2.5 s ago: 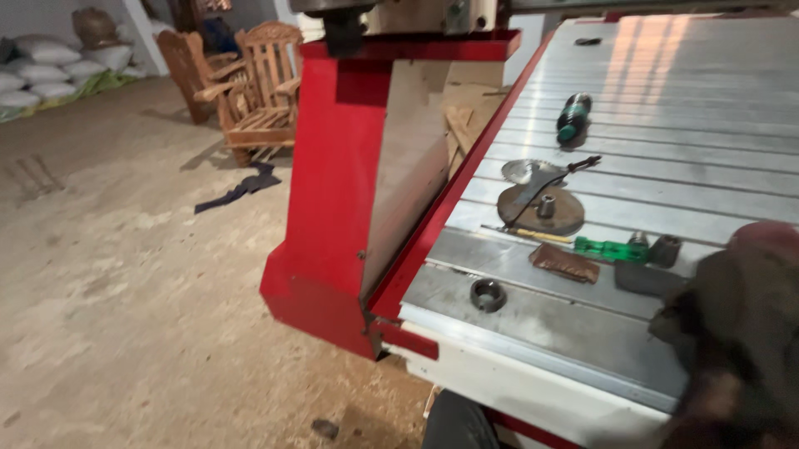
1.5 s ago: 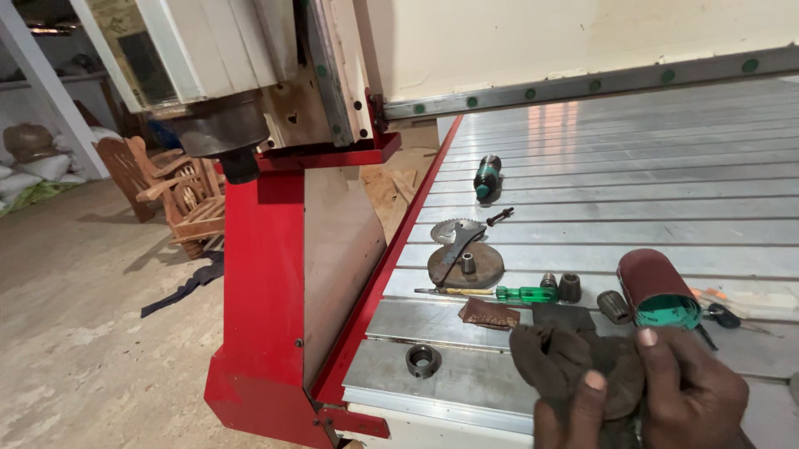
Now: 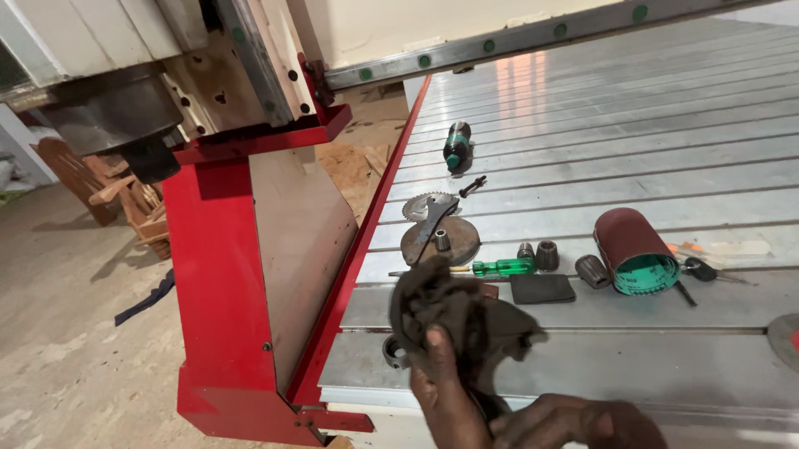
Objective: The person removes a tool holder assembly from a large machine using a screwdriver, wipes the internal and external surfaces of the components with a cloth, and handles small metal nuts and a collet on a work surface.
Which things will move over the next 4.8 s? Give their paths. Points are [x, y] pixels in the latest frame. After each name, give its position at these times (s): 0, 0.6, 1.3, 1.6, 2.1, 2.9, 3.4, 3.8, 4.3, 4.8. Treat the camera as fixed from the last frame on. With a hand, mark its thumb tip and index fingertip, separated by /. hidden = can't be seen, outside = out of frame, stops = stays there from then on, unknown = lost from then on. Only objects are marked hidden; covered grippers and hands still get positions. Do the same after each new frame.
dark olive cloth: [464, 324] [562, 326] [732, 222] [724, 221] stops
steel collet nut ring: [395, 352] [395, 352] [395, 352] [395, 352] [411, 346] [417, 326] [485, 338] [492, 341] [477, 346] [472, 343]
dark grey sandpaper piece: [542, 289] [542, 289] [542, 289] [542, 289] [542, 289] [542, 289] [542, 289] [542, 289] [542, 289] [571, 309]
left hand: [439, 339]/[455, 316] [488, 354]/[535, 324] [559, 345]/[555, 331] [429, 350]/[393, 323] [438, 354]/[409, 320] [436, 338]/[409, 298] [505, 354]/[476, 304] [511, 364]/[489, 307] [516, 339]/[487, 304] [530, 245]/[541, 239]
right hand: [556, 379]/[552, 345] [558, 325]/[561, 274] [684, 206]/[709, 171] [500, 279]/[493, 259] [464, 288]/[467, 273] [510, 224]/[508, 210] [649, 297]/[643, 275] [536, 337]/[522, 286] [547, 328]/[538, 292] [577, 336]/[564, 302]

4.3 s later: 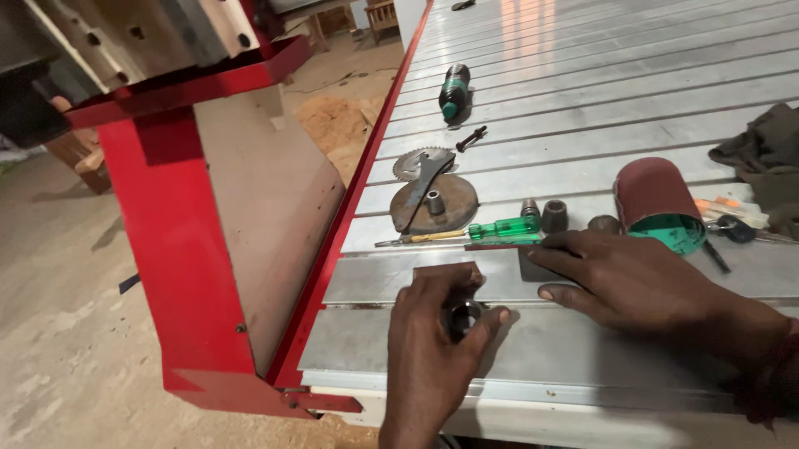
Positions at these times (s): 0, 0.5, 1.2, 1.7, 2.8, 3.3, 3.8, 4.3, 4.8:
steel collet nut ring: [464, 318] [461, 312] hidden hidden [460, 327] [454, 315] [449, 322] [444, 328] [444, 328]
slotted steel collet: [529, 208] [535, 201] [578, 236] [554, 288] hidden hidden [594, 304] [530, 248] [466, 215]
short thin router bit: [715, 257] [715, 257] [715, 257] [715, 257] [715, 257] [604, 259] [521, 260] [457, 261] [438, 247]
dark grey sandpaper piece: [537, 264] [575, 276] [594, 304] stops
left hand: [506, 315]/[475, 274] [533, 202]/[547, 194] [559, 232]/[570, 224] [479, 296]/[479, 271] [486, 347]/[465, 302] [473, 338]/[454, 298] [509, 323]/[504, 288] [427, 273]/[427, 254] [409, 267]/[407, 249]
right hand: [546, 297]/[538, 256] [579, 306]/[567, 267] [584, 274]/[588, 213] [552, 320]/[554, 270] [772, 216]/outside [748, 263]/[787, 257] [540, 305]/[544, 302] [526, 246]/[517, 258] [482, 199]/[467, 212]

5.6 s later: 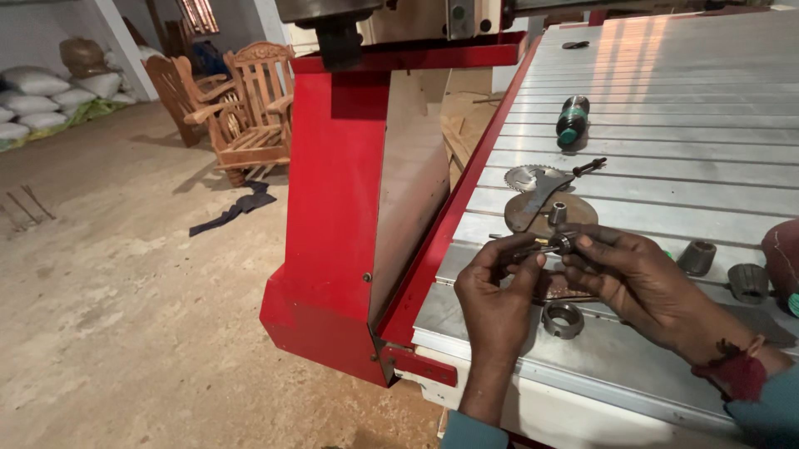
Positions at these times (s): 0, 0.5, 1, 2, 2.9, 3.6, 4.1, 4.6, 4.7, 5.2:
slotted steel collet: [564, 242] [559, 250] [560, 243] [563, 245] [565, 243] [558, 249] [562, 245] [588, 221] stops
short thin router bit: [539, 249] [539, 254] [539, 244] [538, 249] [545, 248] [539, 247] [540, 247] [529, 246] [533, 245] [494, 270]
left hand: [542, 257]/[532, 237] [547, 256]/[539, 242] [538, 254]/[537, 242] [540, 249]/[544, 251] [546, 250]/[546, 259] [538, 248]/[541, 249] [537, 252]/[536, 245] [524, 255]/[512, 224] [524, 254]/[505, 215] [503, 270]/[497, 261]
right hand: [585, 238]/[566, 239] [579, 243]/[562, 239] [582, 240]/[566, 235] [578, 247]/[565, 233] [587, 236]/[570, 240] [582, 237]/[562, 253] [582, 241]/[568, 236] [613, 224]/[598, 208] stops

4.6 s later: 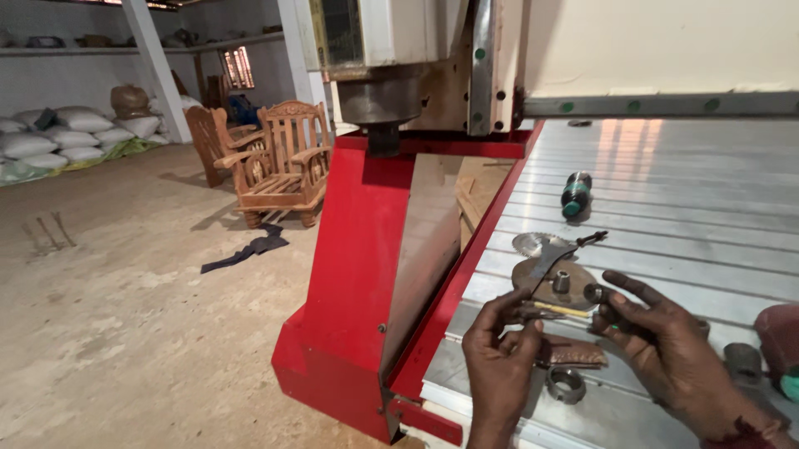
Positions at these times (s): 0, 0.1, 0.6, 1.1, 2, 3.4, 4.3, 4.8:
steel collet nut ring: [564, 384] [564, 384] [564, 384] [564, 384] [572, 393] [542, 382] [562, 342] [559, 340]
slotted steel collet: [597, 294] [596, 293] [598, 298] [592, 303] [610, 293] [576, 337] [567, 329] [561, 328]
short thin router bit: [542, 316] [545, 315] [507, 335] [519, 342] hidden hidden hidden hidden
left hand: [538, 324]/[526, 293] [538, 323]/[520, 285] [515, 336]/[511, 326] [521, 347]/[512, 332] [603, 428]/[570, 377] [566, 407]/[534, 345] [540, 330]/[554, 329] [541, 329]/[548, 322]
right hand: [620, 300]/[606, 283] [618, 298]/[603, 281] [620, 300]/[607, 286] [615, 306]/[603, 292] [635, 297]/[626, 292] [593, 338]/[577, 319] [582, 340]/[581, 333] [580, 337]/[569, 321]

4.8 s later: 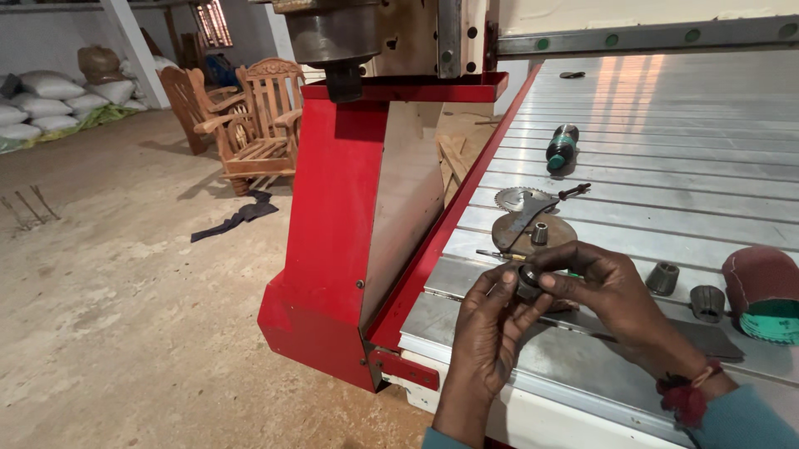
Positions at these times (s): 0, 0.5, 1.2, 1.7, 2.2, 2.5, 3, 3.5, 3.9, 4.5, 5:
steel collet nut ring: [527, 283] [537, 285] [559, 256] [525, 269] [530, 274] [546, 280] [552, 284] [552, 286] [552, 286] [549, 286] [471, 286]
slotted steel collet: [529, 272] [538, 284] [567, 256] [542, 265] [528, 273] [543, 280] [547, 285] [548, 288] [547, 288] [545, 288] [562, 248]
left hand: [509, 273]/[517, 267] [563, 295]/[543, 265] [520, 267]/[514, 268] [514, 265]/[507, 263] [557, 290]/[523, 263] [563, 293]/[527, 267] [566, 298]/[530, 272] [566, 300]/[531, 273] [568, 301]/[525, 276] [565, 296]/[520, 275] [491, 295]/[455, 275]
right hand: [547, 279]/[538, 266] [562, 268]/[540, 281] [578, 242]/[550, 257] [550, 276]/[540, 256] [561, 274]/[543, 264] [563, 275]/[537, 265] [566, 277]/[542, 269] [566, 279]/[544, 274] [565, 278]/[540, 278] [564, 277]/[538, 275] [581, 253]/[560, 249]

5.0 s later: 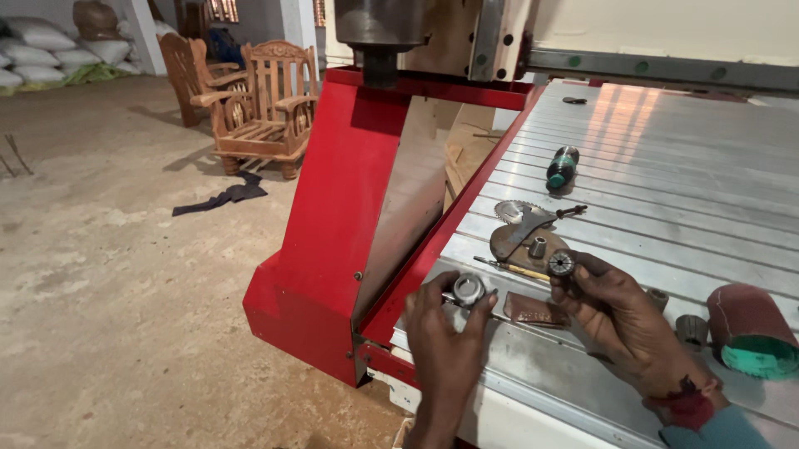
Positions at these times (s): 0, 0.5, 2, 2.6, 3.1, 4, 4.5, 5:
steel collet nut ring: [468, 291] hidden [453, 318] stops
slotted steel collet: [562, 263] [550, 269] [576, 305] [594, 374] [596, 372] [605, 384] [603, 381] [600, 380]
dark grey sandpaper piece: hidden hidden [686, 393] [673, 417] [730, 394] [630, 416] [625, 421] [623, 412]
left hand: [490, 300]/[456, 277] [517, 309]/[486, 274] [586, 322]/[583, 292] [612, 407]/[609, 361] [616, 403]/[603, 367] [617, 421]/[592, 385] [610, 397]/[587, 376] [611, 405]/[591, 378]
right hand: [581, 270]/[560, 264] [573, 270]/[555, 256] [650, 407]/[655, 360] [657, 427]/[655, 381] [760, 370]/[753, 382] [638, 405]/[633, 379] [632, 412]/[625, 393] [633, 396]/[632, 386]

